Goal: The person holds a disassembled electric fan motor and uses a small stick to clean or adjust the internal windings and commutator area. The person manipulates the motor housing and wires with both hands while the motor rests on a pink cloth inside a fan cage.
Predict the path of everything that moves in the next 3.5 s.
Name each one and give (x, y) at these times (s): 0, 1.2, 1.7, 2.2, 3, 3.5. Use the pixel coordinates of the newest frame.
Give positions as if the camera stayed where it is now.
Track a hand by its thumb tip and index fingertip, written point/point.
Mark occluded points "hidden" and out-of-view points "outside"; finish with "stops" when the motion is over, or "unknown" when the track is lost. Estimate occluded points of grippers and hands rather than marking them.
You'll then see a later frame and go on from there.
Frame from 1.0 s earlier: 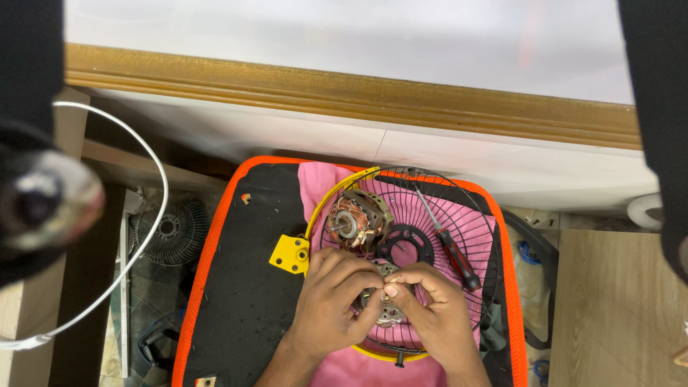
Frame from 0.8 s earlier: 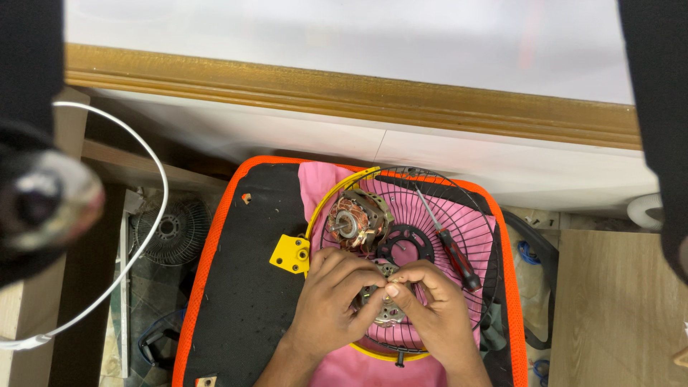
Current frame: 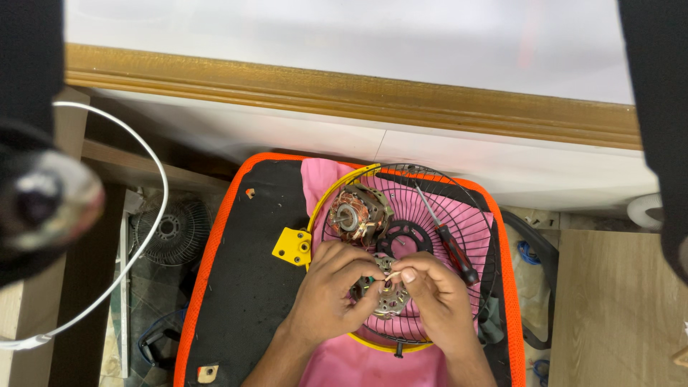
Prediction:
left hand: (378, 288)/(377, 276) (382, 290)/(379, 279) (381, 289)/(378, 279) (382, 290)/(380, 282) (378, 300)/(375, 291) (381, 297)/(378, 293)
right hand: (407, 274)/(395, 268) (385, 290)/(388, 278) (384, 289)/(388, 280) (382, 290)/(392, 278) (377, 302)/(383, 287) (383, 302)/(392, 290)

